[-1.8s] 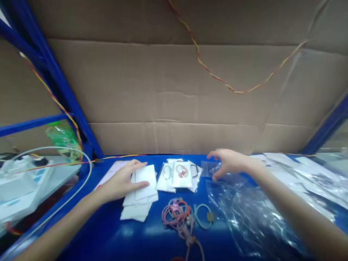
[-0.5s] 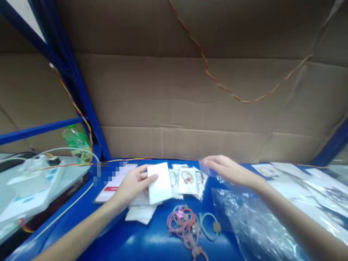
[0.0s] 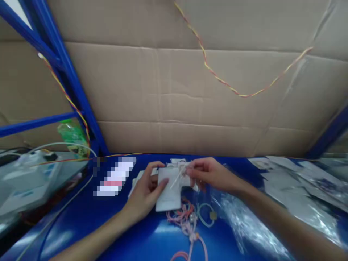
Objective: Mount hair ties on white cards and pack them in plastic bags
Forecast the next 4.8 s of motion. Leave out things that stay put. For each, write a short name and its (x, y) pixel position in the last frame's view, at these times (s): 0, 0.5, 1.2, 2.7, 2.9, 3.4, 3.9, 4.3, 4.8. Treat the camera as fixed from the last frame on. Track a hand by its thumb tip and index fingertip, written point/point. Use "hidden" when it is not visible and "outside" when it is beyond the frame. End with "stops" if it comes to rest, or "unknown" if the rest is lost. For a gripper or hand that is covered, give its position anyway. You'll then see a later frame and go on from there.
white card: (169, 189) (167, 195) (167, 199) (165, 184) (166, 184) (168, 187) (168, 186) (169, 186) (183, 171)
small clear plastic bag: (181, 178) (179, 184) (180, 192) (173, 195) (175, 195) (176, 194) (177, 189) (175, 187) (168, 182)
left hand: (169, 179)/(166, 166) (171, 188)/(173, 182) (173, 185)/(176, 189) (165, 195)/(175, 189) (165, 196)/(174, 194) (173, 201)/(166, 191) (170, 188)/(171, 185) (171, 190)/(173, 191) (164, 181)/(164, 184)
right hand: (185, 172)/(186, 179) (182, 183)/(180, 179) (182, 181)/(178, 176) (184, 189)/(178, 177) (185, 188)/(180, 176) (182, 192)/(185, 185) (184, 183)/(189, 174) (178, 180)/(177, 169) (188, 161)/(190, 168)

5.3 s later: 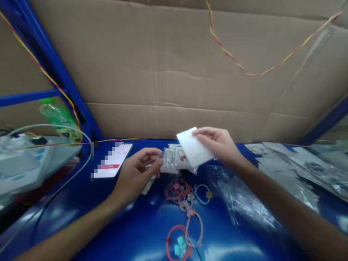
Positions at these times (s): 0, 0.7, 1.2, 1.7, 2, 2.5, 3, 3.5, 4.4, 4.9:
white card: (195, 147) (184, 144) (178, 152) (185, 141) (180, 150) (175, 155) (176, 158) (181, 150) (175, 157) (169, 150)
small clear plastic bag: (170, 161) (162, 189) (171, 192) (175, 190) (173, 190) (172, 188) (172, 190) (174, 195) stops
left hand: (164, 160)/(163, 156) (172, 167)/(171, 173) (179, 178)/(180, 178) (176, 172)/(180, 174) (174, 172)/(179, 174) (167, 167)/(181, 170) (166, 167)/(179, 170) (168, 165)/(176, 166) (174, 169)/(180, 169) (169, 165)/(176, 164)
right hand: (195, 137)/(193, 134) (186, 149)/(188, 154) (178, 161)/(177, 152) (183, 153)/(184, 145) (181, 160)/(177, 146) (180, 160)/(176, 158) (178, 169)/(170, 156) (182, 161)/(175, 144) unknown

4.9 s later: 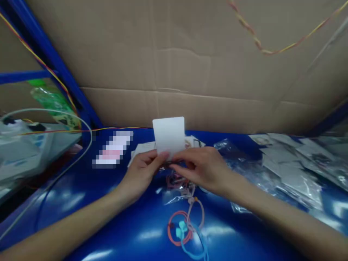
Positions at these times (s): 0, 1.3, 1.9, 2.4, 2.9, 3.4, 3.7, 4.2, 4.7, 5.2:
white card: (170, 138) (163, 143) (153, 139) (150, 139) (158, 147) (173, 158) (177, 161) (183, 165) (189, 172) (184, 150)
small clear plastic bag: (177, 183) (180, 181) (172, 155) (172, 155) (173, 155) (176, 160) (178, 161) (183, 164) (187, 170) (181, 149)
left hand: (170, 153)/(178, 152) (174, 159)/(169, 145) (166, 150)/(159, 141) (166, 150)/(162, 144) (170, 157)/(166, 143) (173, 161)/(171, 148) (173, 163)/(174, 153) (173, 166)/(163, 160) (174, 167)/(172, 161) (163, 146)/(158, 139)
right hand: (174, 167)/(174, 165) (177, 166)/(180, 168) (181, 159)/(181, 160) (183, 158)/(182, 158) (182, 157)/(181, 156) (181, 152)/(182, 158) (181, 156)/(180, 160) (186, 168)/(186, 169) (186, 166)/(184, 166) (190, 156)/(187, 157)

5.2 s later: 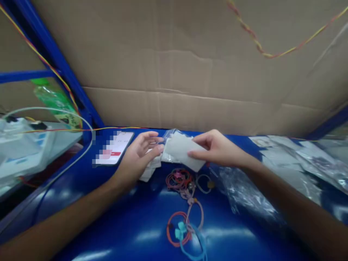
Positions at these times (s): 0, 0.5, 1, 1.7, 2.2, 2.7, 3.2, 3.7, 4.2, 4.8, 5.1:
white card: (185, 151) (182, 147) (172, 161) (155, 154) (165, 183) (170, 190) (171, 190) (168, 193) (164, 194) (164, 192) (173, 185)
small clear plastic bag: (182, 149) (180, 147) (169, 157) (154, 151) (165, 179) (171, 186) (171, 185) (169, 188) (165, 189) (165, 187) (173, 181)
pink hair tie with pink charm: (178, 176) (178, 176) (178, 176) (178, 177) (189, 142) (183, 155) (181, 158) (180, 161) (174, 166) (171, 160) (174, 154)
left hand: (164, 146)/(159, 139) (175, 166)/(176, 155) (165, 147)/(159, 144) (152, 140)/(147, 136) (169, 154)/(166, 154) (177, 160)/(176, 166) (177, 161)/(177, 168) (175, 159)/(174, 165) (174, 157)/(164, 158) (170, 152)/(160, 153) (174, 159)/(171, 145)
right hand: (190, 156)/(187, 157) (187, 153)/(189, 162) (172, 188)/(173, 159) (178, 185)/(181, 187) (190, 139)/(189, 142) (181, 148)/(180, 150) (179, 149)/(178, 148) (178, 163)/(180, 156) (176, 168)/(177, 158) (172, 178)/(168, 136) (177, 162)/(175, 129)

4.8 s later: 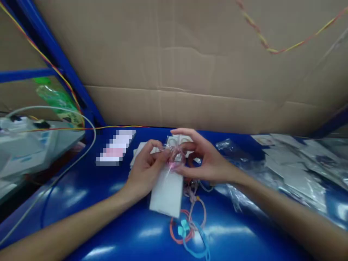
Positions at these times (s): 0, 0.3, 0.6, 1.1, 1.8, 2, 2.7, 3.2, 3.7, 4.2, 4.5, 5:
white card: (167, 190) (176, 183) (172, 179) (173, 185) (171, 182) (171, 181) (170, 180) (170, 179) (180, 169) (186, 177) stops
small clear plastic bag: (168, 185) (176, 179) (172, 176) (174, 181) (171, 178) (172, 178) (171, 176) (171, 174) (179, 164) (186, 174) stops
pink hair tie with pink charm: (174, 158) (177, 153) (173, 150) (175, 167) (172, 161) (173, 162) (172, 169) (173, 176) (180, 166) (186, 176) stops
left hand: (172, 150)/(163, 151) (177, 157)/(174, 144) (181, 165)/(184, 161) (189, 185)/(187, 165) (185, 179)/(183, 158) (185, 177)/(184, 157) (184, 178)/(182, 159) (181, 180)/(184, 159) (180, 160)/(182, 148) (180, 162)/(184, 158) (176, 157)/(171, 146) (176, 157)/(180, 155)
right hand: (176, 176)/(171, 134) (180, 160)/(177, 127) (180, 157)/(177, 128) (181, 175)/(168, 139) (179, 165)/(173, 141) (180, 171)/(171, 141) (182, 159)/(178, 136) (181, 161)/(172, 136) (189, 149)/(189, 127) (197, 162)/(194, 152) (196, 162)/(193, 152) (195, 161)/(193, 156)

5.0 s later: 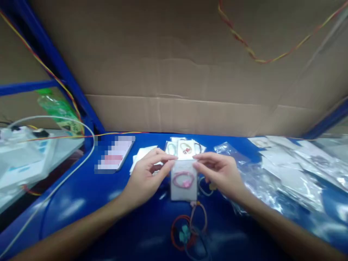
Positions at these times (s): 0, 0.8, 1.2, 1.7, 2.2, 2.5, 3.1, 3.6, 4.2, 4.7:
white card: (184, 181) (184, 183) (181, 183) (176, 170) (193, 142) (194, 149) stops
small clear plastic bag: (184, 180) (184, 182) (181, 182) (176, 169) (193, 141) (194, 149) stops
pink hair tie with pink charm: (184, 180) (183, 182) (181, 181) (175, 167) (192, 141) (194, 147) stops
white card: (145, 159) (145, 159) (145, 159) (145, 159) (145, 159) (146, 158) (148, 156) (168, 163) (176, 174) (165, 161)
small clear plastic bag: hidden hidden hidden hidden hidden hidden (220, 169) (196, 157) (189, 169) (191, 163)
left hand: (176, 163)/(179, 160) (181, 166)/(184, 162) (180, 167)/(187, 170) (170, 155)/(176, 156) (183, 184)/(185, 183) (169, 163)/(169, 161) (152, 157)/(149, 147) (170, 170)/(173, 146) (179, 169)/(177, 154) (169, 155)/(166, 150)
right hand: (194, 166)/(192, 160) (192, 168)/(190, 175) (189, 170)/(188, 178) (186, 180)/(187, 186) (199, 150)/(197, 147) (200, 155)/(203, 141) (218, 160)/(221, 154) (206, 152)/(202, 156) (195, 163)/(192, 171) (199, 159)/(201, 163)

